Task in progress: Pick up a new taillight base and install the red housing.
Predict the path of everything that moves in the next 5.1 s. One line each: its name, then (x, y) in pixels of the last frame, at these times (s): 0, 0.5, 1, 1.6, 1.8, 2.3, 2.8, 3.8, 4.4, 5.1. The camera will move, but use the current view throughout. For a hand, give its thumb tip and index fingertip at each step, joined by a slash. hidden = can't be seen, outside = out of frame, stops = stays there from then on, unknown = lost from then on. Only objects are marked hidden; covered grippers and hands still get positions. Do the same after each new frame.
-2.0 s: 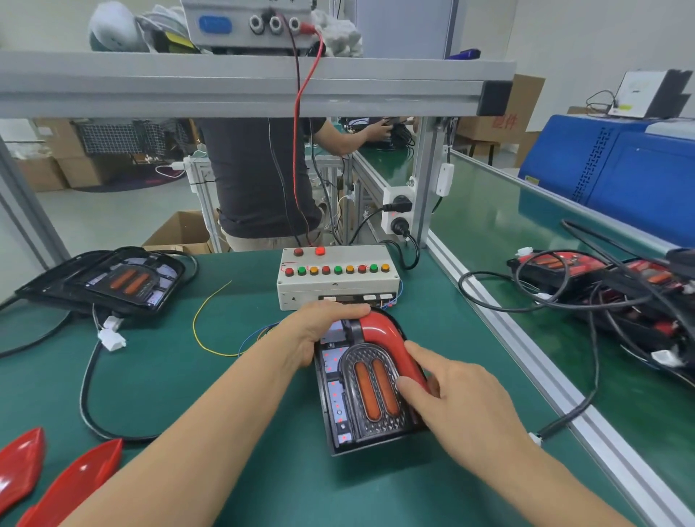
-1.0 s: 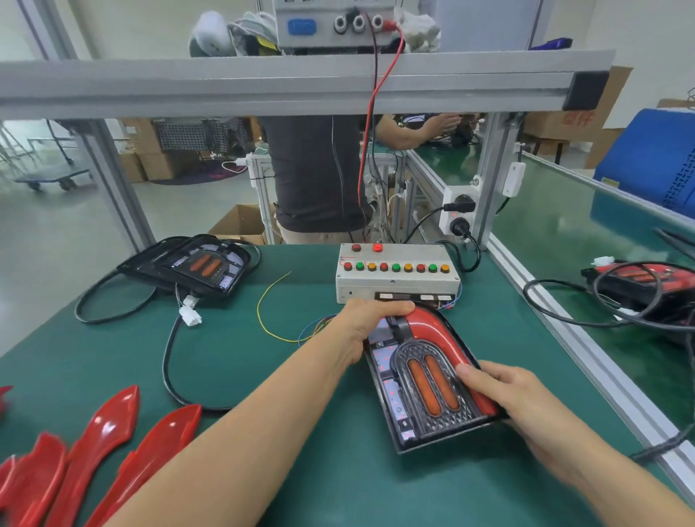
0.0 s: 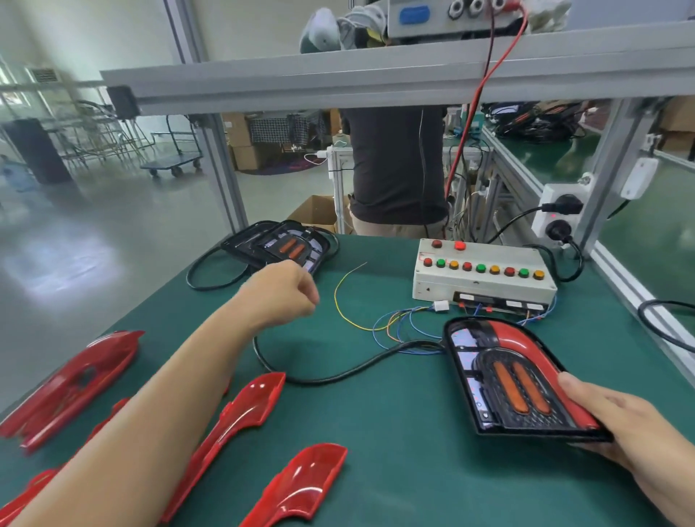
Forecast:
black taillight base with cable: (516, 380) (515, 380) (516, 380) (513, 379) (516, 379) (520, 378) (497, 370) (545, 376) (545, 381) (566, 378)
curved red housing piece: (155, 426) (155, 426) (155, 426) (183, 384) (235, 328) (400, 321) (506, 315) (509, 362) (502, 371) (525, 375)
left hand: (306, 306)/(318, 306) (224, 348)/(228, 334) (151, 378)/(185, 370) (184, 328)/(206, 325) (222, 271)/(244, 267) (366, 268)/(387, 260) (470, 269)/(474, 261) (494, 293)/(508, 304) (508, 326)/(495, 296) (523, 311)/(503, 286)
right hand: (563, 383)/(532, 393) (554, 388)/(527, 400) (553, 380)/(527, 398) (557, 381)/(524, 394) (554, 379)/(525, 393) (554, 372)/(539, 371) (525, 370)/(505, 395) (530, 413)/(532, 399) (502, 468)/(521, 409) (558, 469)/(519, 440)

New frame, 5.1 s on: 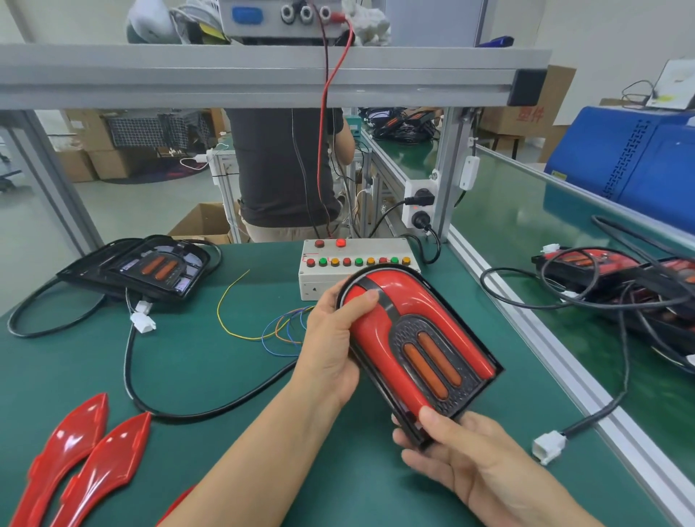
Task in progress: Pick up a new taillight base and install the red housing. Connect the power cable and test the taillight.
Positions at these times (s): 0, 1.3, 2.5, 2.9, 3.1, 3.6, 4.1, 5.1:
black taillight base with cable: (418, 350) (425, 332) (434, 354) (522, 323) (523, 317) (525, 307) (487, 337) (498, 332)
curved red housing piece: (382, 356) (384, 333) (387, 350) (470, 296) (478, 294) (495, 292) (450, 326) hidden
left hand: (383, 297)/(370, 277) (419, 353)/(404, 318) (414, 316)/(423, 321) (412, 311)/(426, 310) (372, 367)/(381, 344) (277, 313)/(256, 311) (248, 347)/(240, 340) (312, 311)/(299, 307)
right hand: (419, 432)/(394, 414) (417, 405)/(399, 390) (528, 334)/(443, 329) (614, 317)/(497, 278) unknown

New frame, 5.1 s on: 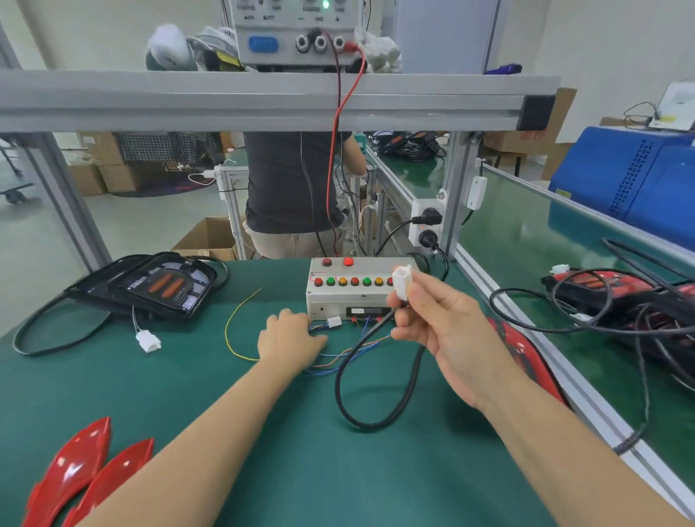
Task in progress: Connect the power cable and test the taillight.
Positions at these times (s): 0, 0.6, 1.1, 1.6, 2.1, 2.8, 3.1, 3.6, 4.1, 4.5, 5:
black taillight base with cable: (527, 359) (527, 359) (527, 359) (527, 359) (527, 359) (499, 352) (461, 352) stops
curved red housing piece: hidden (477, 346) (477, 346) (477, 346) (471, 342) (464, 337) (427, 344) stops
white test connector with colored wires: (333, 322) (353, 321) (350, 314) (357, 319) (350, 311) (406, 364) (398, 359) (394, 351) stops
left hand: (319, 332)/(306, 327) (341, 312)/(351, 313) (339, 303)/(348, 302) (348, 312)/(357, 314) (329, 318)/(345, 304) (406, 383)/(414, 372) (416, 377)/(407, 374) (307, 304)/(320, 271) (303, 297)/(317, 270) (305, 296)/(319, 269) (368, 295)/(379, 257)
right hand: (405, 287)/(387, 274) (377, 318)/(376, 319) (370, 323)/(370, 323) (369, 323)/(366, 323) (460, 315)/(464, 288) (510, 338)/(496, 334) (483, 334)/(460, 344) (495, 335)/(460, 341) (498, 335)/(463, 340) (499, 336)/(461, 341) (497, 335)/(457, 342)

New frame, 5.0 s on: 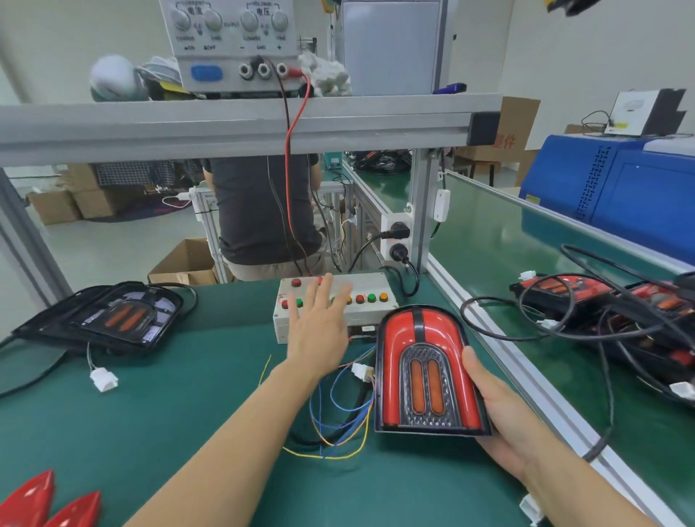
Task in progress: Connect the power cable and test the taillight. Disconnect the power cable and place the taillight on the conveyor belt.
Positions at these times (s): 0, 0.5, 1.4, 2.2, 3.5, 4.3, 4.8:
black taillight base with cable: (427, 372) (433, 368) (442, 367) (443, 368) (455, 383) (467, 401) (467, 401)
curved red housing piece: (392, 367) (395, 366) (401, 361) (401, 361) (419, 365) hidden hidden
white test connector with colored wires: (362, 372) (362, 372) (362, 372) (362, 372) (369, 373) (341, 350) (340, 358)
left hand: (336, 315)/(346, 275) (382, 320)/(361, 283) (349, 337)/(369, 289) (378, 325)/(373, 287) (371, 339)/(356, 355) (327, 349)/(349, 350) (334, 363)/(348, 347)
right hand: (460, 350)/(425, 359) (466, 347)/(427, 361) (474, 341)/(433, 354) (477, 341)/(435, 355) (482, 354)/(461, 371) (348, 356)/(348, 326) (338, 350)/(342, 342)

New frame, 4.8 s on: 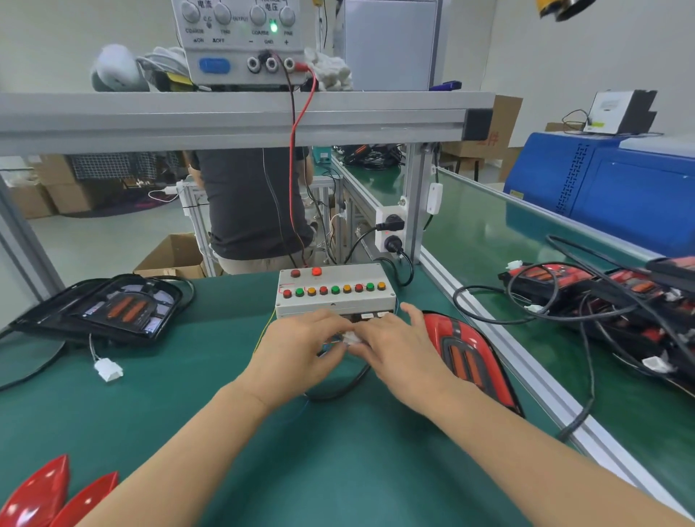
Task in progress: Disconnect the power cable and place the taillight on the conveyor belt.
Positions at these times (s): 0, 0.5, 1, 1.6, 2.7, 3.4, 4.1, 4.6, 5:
black taillight base with cable: (472, 359) (472, 359) (472, 359) (475, 359) (515, 263) (511, 267) (494, 271) stops
curved red housing piece: hidden (433, 353) (433, 353) (421, 346) (483, 254) (495, 262) (483, 270) stops
white test connector with colored wires: (349, 339) (307, 361) (358, 403) stops
left hand: (340, 346)/(353, 331) (300, 372)/(315, 363) (335, 356)/(338, 336) (415, 372)/(435, 354) (391, 388)/(385, 387) (391, 391)/(388, 389) (388, 385)/(385, 387) (325, 341)/(338, 320) (136, 330)/(145, 289)
right hand: (344, 334)/(346, 327) (418, 303)/(415, 315) (448, 336)/(442, 332) (464, 357)/(469, 367) (526, 258)/(516, 265) (531, 242)/(554, 256) (491, 301)/(498, 292) (386, 386)/(381, 398) (376, 387)/(358, 377)

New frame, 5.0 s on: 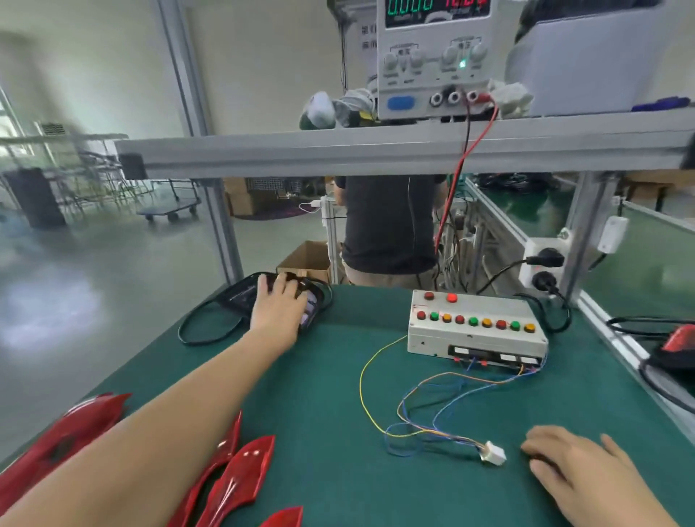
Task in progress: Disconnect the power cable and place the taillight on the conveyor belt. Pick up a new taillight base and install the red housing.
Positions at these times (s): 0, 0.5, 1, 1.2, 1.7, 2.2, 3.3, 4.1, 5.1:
black taillight base with cable: (285, 304) (290, 299) (303, 282) (321, 257) (492, 407) (545, 452) (524, 444) (537, 448) (530, 452)
curved red housing piece: (239, 478) (239, 478) (239, 478) (239, 478) (239, 478) (239, 478) (432, 405) (583, 424) (565, 409)
left hand: (292, 321)/(303, 288) (262, 333)/(280, 324) (280, 300)/(289, 297) (327, 290)/(322, 279) (485, 467)/(515, 450) (286, 416)/(279, 408) (428, 327)/(428, 323) (470, 392)/(476, 388) (523, 375)/(509, 354)
right hand: (519, 443)/(496, 425) (519, 453)/(499, 427) (518, 451)/(504, 429) (503, 445)/(503, 404) (529, 398)/(515, 377) (582, 438)/(575, 467) (520, 399)/(509, 378) (590, 458)/(588, 465) (578, 455)/(579, 389)

